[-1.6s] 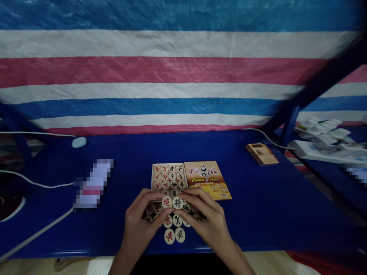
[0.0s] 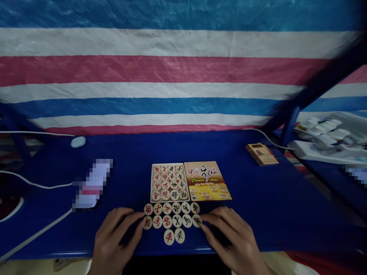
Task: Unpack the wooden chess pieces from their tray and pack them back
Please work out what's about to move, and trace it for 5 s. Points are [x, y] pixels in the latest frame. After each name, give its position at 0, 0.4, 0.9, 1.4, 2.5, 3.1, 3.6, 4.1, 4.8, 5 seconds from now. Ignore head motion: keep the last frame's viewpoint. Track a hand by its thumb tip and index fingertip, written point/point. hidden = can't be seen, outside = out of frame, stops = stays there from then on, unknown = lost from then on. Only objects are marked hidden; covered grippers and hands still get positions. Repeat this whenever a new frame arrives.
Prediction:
wooden chess piece, red 相: [147, 222] [147, 227] [157, 222] [169, 213] [169, 211] [170, 212] [169, 214] [156, 195] stops
wooden chess piece, black 卒: [197, 221] [200, 226] [192, 216] [180, 213] [181, 216] [181, 213] [181, 212] [184, 194] stops
left hand: [140, 220]/[145, 214] [144, 231]/[148, 224] [152, 226]/[153, 215] [167, 218]/[166, 207] [166, 218]/[168, 206] [167, 218]/[170, 205] [166, 219]/[168, 207] [154, 199]/[156, 189] [144, 210]/[142, 200] [147, 214]/[146, 203]
right hand: [207, 226]/[202, 219] [202, 233]/[200, 226] [192, 223]/[193, 212] [180, 223]/[181, 207] [179, 225]/[175, 206] [178, 224]/[177, 203] [178, 222]/[178, 202] [186, 200]/[186, 188] [205, 219]/[196, 205] [203, 221]/[195, 208]

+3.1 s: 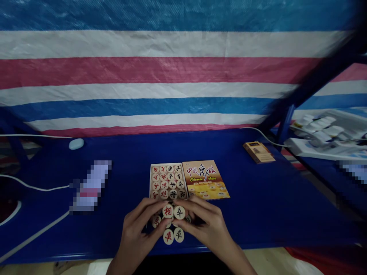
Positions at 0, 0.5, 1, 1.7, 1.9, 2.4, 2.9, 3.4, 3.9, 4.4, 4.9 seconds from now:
wooden chess piece, red 相: [168, 212] [167, 214] [154, 195] stops
wooden chess piece, black 卒: [179, 212] [180, 212] [183, 193] stops
wooden chess piece, red 相: [147, 209] [147, 209] [147, 209] [147, 209] [148, 209] [143, 216] [165, 205] [166, 207] [167, 207] [161, 188] [164, 184]
wooden chess piece, black 車: [193, 207] [193, 207] [193, 207] [193, 207] [194, 207] [198, 215] [177, 208] [177, 205] [178, 204] [178, 189] [174, 183]
left hand: [166, 218]/[168, 205] [164, 219]/[167, 206] [153, 199]/[154, 189] [142, 211]/[141, 201] [146, 214]/[145, 203] [141, 219]/[143, 210] [164, 210]/[166, 201] [164, 213]/[170, 196] [164, 214]/[168, 201] [158, 194]/[160, 183] [159, 188]/[164, 180]
right hand: [176, 223]/[175, 202] [177, 221]/[176, 202] [184, 199]/[184, 187] [203, 218]/[194, 204] [201, 220]/[194, 207] [201, 223]/[197, 209] [178, 216]/[176, 202] [177, 215]/[178, 199] [178, 214]/[178, 199] [181, 195]/[177, 181] [182, 191]/[176, 181]

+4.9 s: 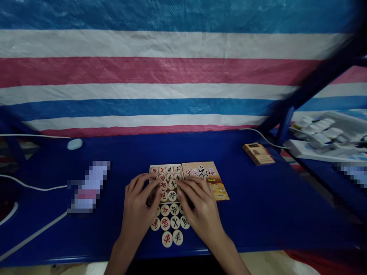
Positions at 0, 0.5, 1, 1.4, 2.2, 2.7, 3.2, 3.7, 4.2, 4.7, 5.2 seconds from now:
wooden chess piece, red 馬: [155, 224] [155, 224] [155, 224] [152, 228] [163, 208] [165, 204] [165, 206] [152, 184] [154, 187] stops
wooden chess piece, black 馬: [185, 222] [185, 222] [185, 221] [186, 226] [175, 207] [176, 206] [176, 205] [184, 182] [180, 185] stops
left hand: [158, 189]/[163, 181] [148, 196]/[154, 189] [148, 231]/[157, 225] [147, 233]/[154, 221] [163, 213]/[165, 199] [162, 212]/[167, 196] [164, 213]/[168, 199] [151, 191]/[151, 180] [149, 190]/[153, 182] [142, 196]/[146, 188] [151, 220]/[156, 217]
right hand: [181, 193]/[175, 183] [193, 198]/[185, 188] [191, 232]/[182, 221] [191, 235]/[184, 217] [178, 215]/[176, 200] [177, 213]/[177, 199] [178, 214]/[177, 199] [188, 188]/[186, 178] [186, 193]/[180, 185] [195, 196]/[187, 184] [191, 220]/[184, 209]

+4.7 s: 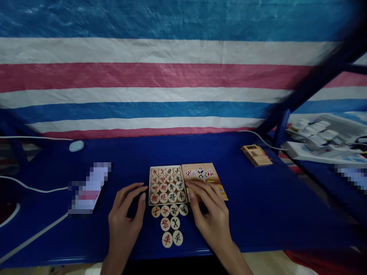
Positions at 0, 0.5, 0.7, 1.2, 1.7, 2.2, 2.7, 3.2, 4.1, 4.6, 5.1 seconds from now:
wooden chess piece, red 士: [156, 212] [155, 214] [154, 219] [158, 212] [164, 207] [162, 206] [164, 207] [167, 213] [164, 210] [165, 210] [152, 198]
wooden chess piece, black 馬: [183, 210] [184, 210] [187, 216] [182, 213] [175, 207] [174, 210] [175, 208] [179, 214] [176, 211] [177, 210] [180, 200]
left hand: [143, 197]/[146, 190] [151, 221]/[156, 218] [151, 225]/[155, 215] [153, 221]/[158, 206] [163, 215]/[166, 201] [165, 214]/[166, 199] [163, 214]/[165, 201] [165, 219]/[169, 208] [163, 217]/[164, 204] [163, 216]/[165, 205] [153, 202]/[151, 193]
right hand: [194, 197]/[187, 186] [190, 221]/[183, 210] [191, 226]/[188, 216] [184, 221]/[181, 208] [176, 216]/[175, 203] [173, 220]/[174, 204] [177, 218]/[172, 200] [174, 223]/[173, 205] [173, 222]/[176, 207] [174, 221]/[177, 205] [179, 206]/[180, 195]

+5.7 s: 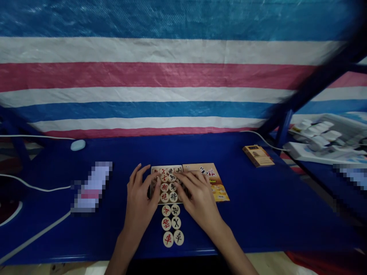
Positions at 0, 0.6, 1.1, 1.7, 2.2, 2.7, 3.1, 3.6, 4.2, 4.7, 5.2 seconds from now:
wooden chess piece, red 兵: [168, 239] [168, 239] [168, 241] [167, 215] [167, 204] [167, 205] [166, 204] [163, 198] [155, 178] stops
wooden chess piece, black 卒: [179, 238] [179, 238] [179, 242] [179, 216] [177, 203] [177, 204] [176, 205] [179, 196] [180, 178] stops
left hand: [158, 183]/[161, 174] [151, 217]/[155, 215] [166, 241]/[166, 236] [164, 217]/[165, 208] [167, 210]/[164, 202] [168, 211]/[164, 201] [167, 210]/[165, 202] [163, 203]/[160, 194] [156, 182]/[154, 175] [150, 204]/[151, 197] [163, 229]/[164, 220]
right hand: [179, 185]/[172, 174] [190, 225]/[183, 220] [184, 253]/[182, 240] [181, 225]/[179, 211] [180, 212]/[179, 198] [181, 214]/[174, 196] [180, 215]/[175, 197] [181, 204]/[177, 189] [184, 183]/[179, 177] [193, 206]/[185, 200] [181, 234]/[176, 224]

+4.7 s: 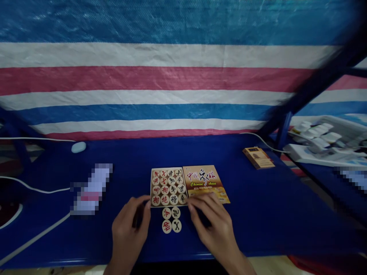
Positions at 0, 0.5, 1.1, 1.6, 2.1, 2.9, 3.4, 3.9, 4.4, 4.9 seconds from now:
wooden chess piece, red 帥: [167, 226] [167, 228] [167, 233] [167, 237] [169, 223] [168, 211] [168, 211] [168, 211] [164, 202] [157, 173]
wooden chess piece, black 士: [177, 225] [177, 227] [178, 233] [178, 235] [180, 222] [178, 210] [179, 209] [178, 209] [178, 208] [180, 172]
left hand: [150, 207]/[151, 199] [163, 232]/[164, 223] [164, 237]/[166, 228] [162, 240]/[168, 232] [164, 228]/[170, 216] [164, 216]/[168, 203] [164, 216]/[169, 203] [164, 216]/[168, 204] [162, 208]/[164, 198] [155, 174]/[156, 170]
right hand: [193, 208]/[185, 202] [181, 237]/[176, 227] [181, 239]/[179, 231] [179, 242]/[180, 235] [178, 232]/[180, 218] [178, 219]/[180, 204] [179, 217]/[180, 203] [177, 217]/[181, 204] [178, 216]/[179, 202] [181, 174]/[177, 167]

